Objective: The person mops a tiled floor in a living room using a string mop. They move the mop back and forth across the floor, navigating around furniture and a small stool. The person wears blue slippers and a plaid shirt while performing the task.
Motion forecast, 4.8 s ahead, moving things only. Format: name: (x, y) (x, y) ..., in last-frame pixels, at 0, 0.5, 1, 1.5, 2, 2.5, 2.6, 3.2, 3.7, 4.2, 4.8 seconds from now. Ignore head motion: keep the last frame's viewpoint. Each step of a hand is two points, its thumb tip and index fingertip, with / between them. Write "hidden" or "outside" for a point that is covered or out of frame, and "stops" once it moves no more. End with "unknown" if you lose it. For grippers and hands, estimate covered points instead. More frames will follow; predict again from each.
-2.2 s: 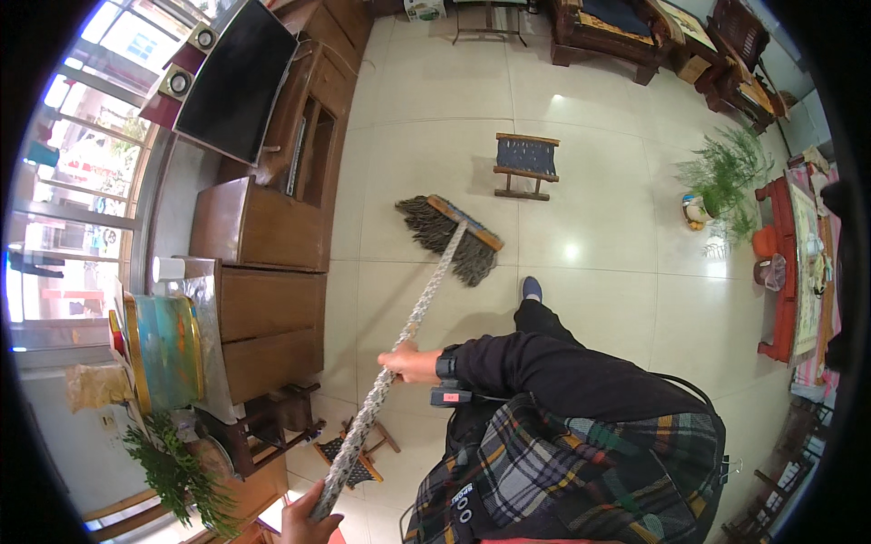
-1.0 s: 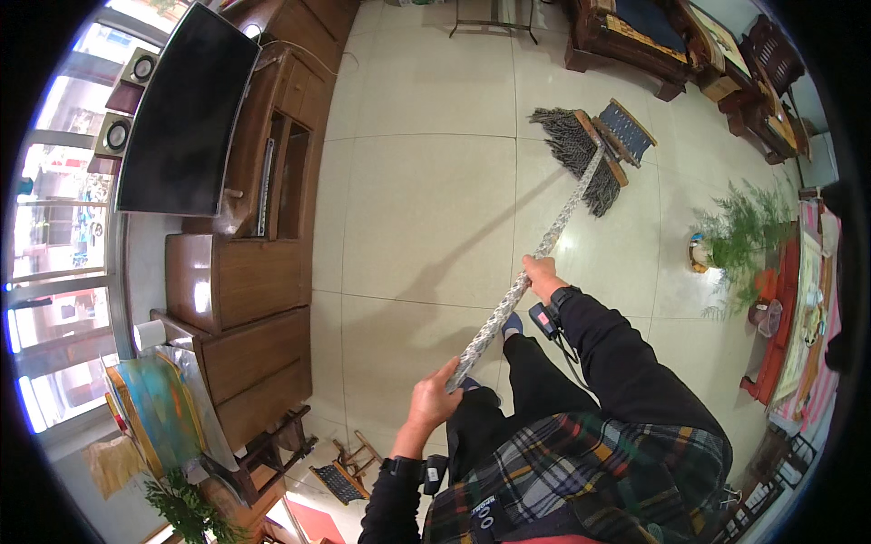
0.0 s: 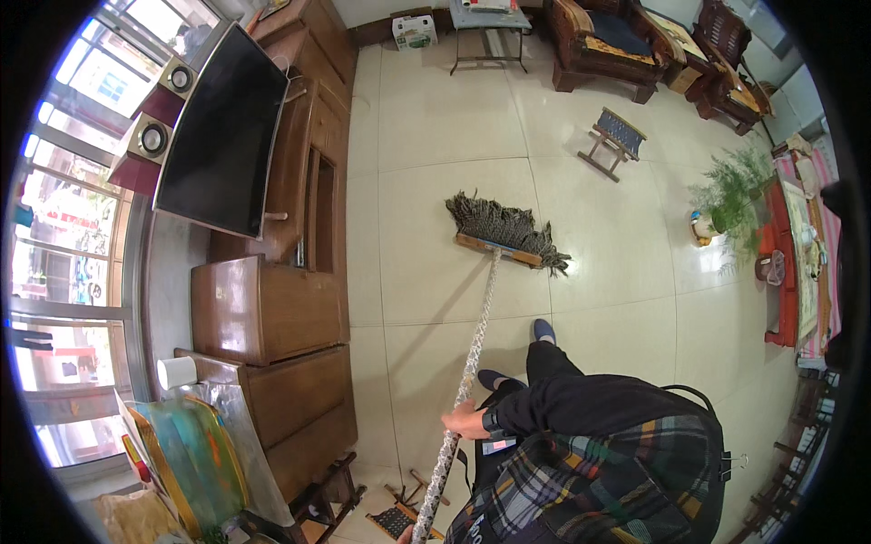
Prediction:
string mop with patterned handle: (497, 253) (512, 179) (535, 89) (502, 130) (437, 217) (433, 157) (427, 133) (362, 117) (353, 253) (375, 297) (479, 183)
left hand: outside/(415, 527) (457, 472)/(440, 448) (488, 256)/(475, 232) (438, 361)/(424, 330) (408, 512)/(400, 493) (413, 431)/(394, 412) (407, 386)/(387, 367) (386, 286)/(369, 283) (427, 519)/(404, 505) outside (443, 449)/(424, 417)
right hand: (446, 417)/(456, 411) (471, 343)/(481, 341) (509, 186)/(518, 191) (466, 276)/(468, 274) (424, 390)/(430, 396) (428, 315)/(433, 318) (422, 278)/(429, 284) (395, 223)/(405, 220) (391, 405)/(405, 402) (380, 460)/(394, 446) (453, 319)/(458, 322)

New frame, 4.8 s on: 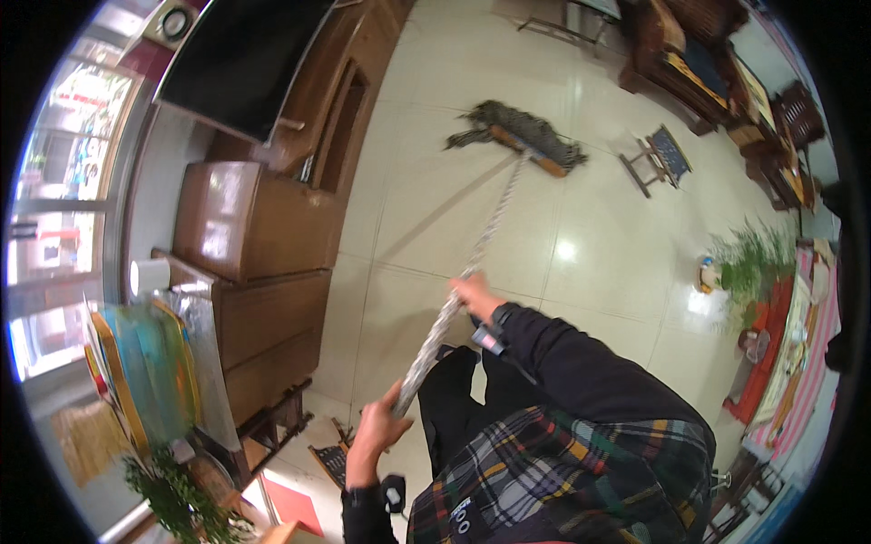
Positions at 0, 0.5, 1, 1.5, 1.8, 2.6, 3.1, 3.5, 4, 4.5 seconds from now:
string mop with patterned handle: (525, 155) (505, 195) (341, 358) (347, 441) (366, 397) (367, 393) (371, 473) (396, 489) (368, 408) (420, 386)
left hand: (409, 422)/(397, 384) (426, 423)/(414, 391) outside/(390, 534) outside outside (420, 542)/(401, 529) outside outside outside (429, 538)/(416, 520)
right hand: (450, 282)/(454, 286) (470, 284)/(471, 284) (403, 442)/(400, 441) (377, 531)/(394, 514) (368, 500)/(384, 483) (401, 433)/(404, 431) (428, 525)/(436, 519) outside (400, 483)/(405, 477) (436, 437)/(437, 435)

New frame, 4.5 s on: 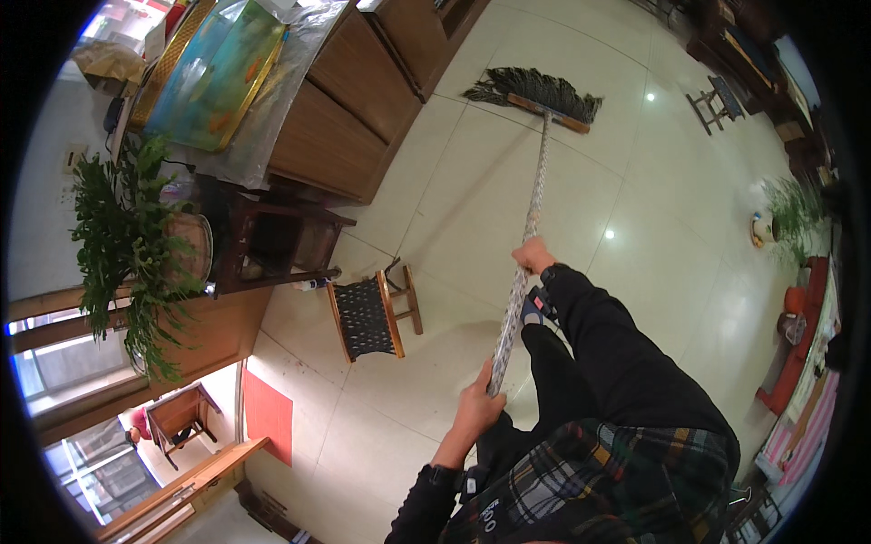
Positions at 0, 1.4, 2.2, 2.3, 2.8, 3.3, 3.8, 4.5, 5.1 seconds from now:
string mop with patterned handle: (547, 117) (525, 192) (648, 168) (642, 201) (533, 348) (545, 313) (677, 188) (719, 249) (570, 369)
left hand: (503, 395)/(486, 360) (466, 492)/(447, 465) (533, 389)/(532, 349) (500, 430)/(501, 393) (366, 533)/(361, 510) (400, 520)/(393, 500) (582, 368)/(583, 329) (579, 400)/(589, 361) (380, 529)/(378, 503)
right hand: (521, 259)/(521, 260) (466, 374)/(474, 365) (553, 284)/(553, 289) (538, 317)/(541, 322) (406, 459)/(414, 467) (427, 445)/(432, 442) (578, 297)/(581, 296) (606, 327)/(616, 327) (421, 462)/(437, 459)

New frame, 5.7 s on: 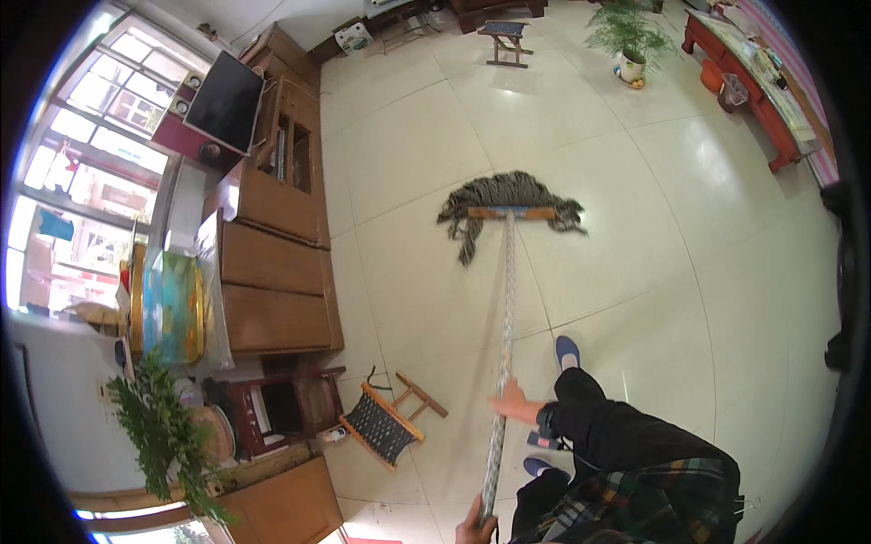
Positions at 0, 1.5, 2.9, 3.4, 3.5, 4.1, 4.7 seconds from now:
string mop with patterned handle: (510, 216) (568, 347) (695, 233) (698, 372) (685, 395) (679, 423) (684, 242)
left hand: (496, 515)/(474, 489) outside (591, 446)/(592, 400) outside/(490, 515) outside/(465, 530) (456, 502)/(480, 483) (508, 297)/(527, 280)
right hand: (488, 400)/(511, 386) (453, 498)/(463, 506) (606, 340)/(619, 341) (546, 463)/(543, 465) (528, 476)/(527, 474) (570, 426)/(565, 430) (574, 290)/(576, 284)

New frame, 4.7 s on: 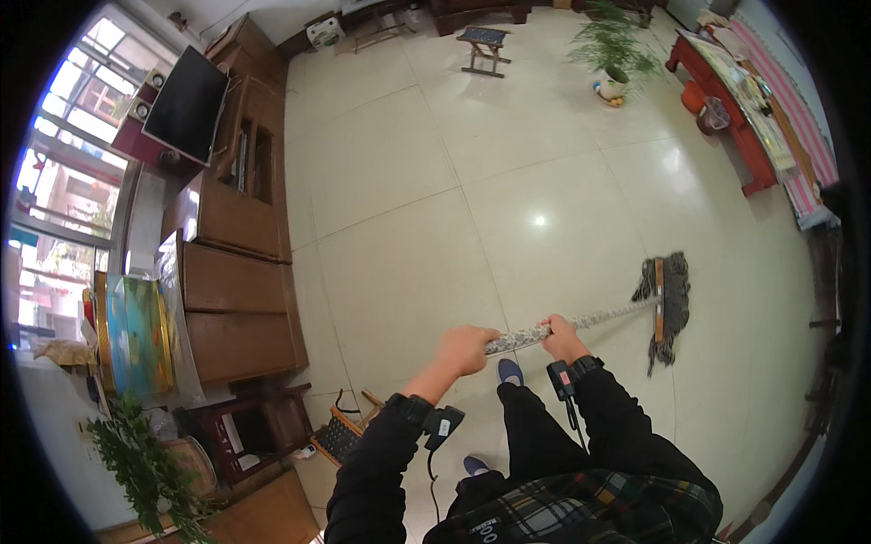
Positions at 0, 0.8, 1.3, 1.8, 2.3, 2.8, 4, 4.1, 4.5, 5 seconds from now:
string mop with patterned handle: (656, 299) (418, 182) (423, 390) (442, 386) (483, 351) (430, 450) (490, 471) (497, 476) (483, 534) outside
left hand: (480, 354)/(499, 335) (459, 419)/(434, 392) outside outside outside/(462, 526) outside outside outside outside outside
right hand: (542, 332)/(544, 325) (436, 335)/(439, 335) outside (440, 518)/(448, 518) (483, 418)/(486, 418) (443, 531)/(452, 525) (459, 512)/(476, 504) (463, 519)/(477, 513) outside outside

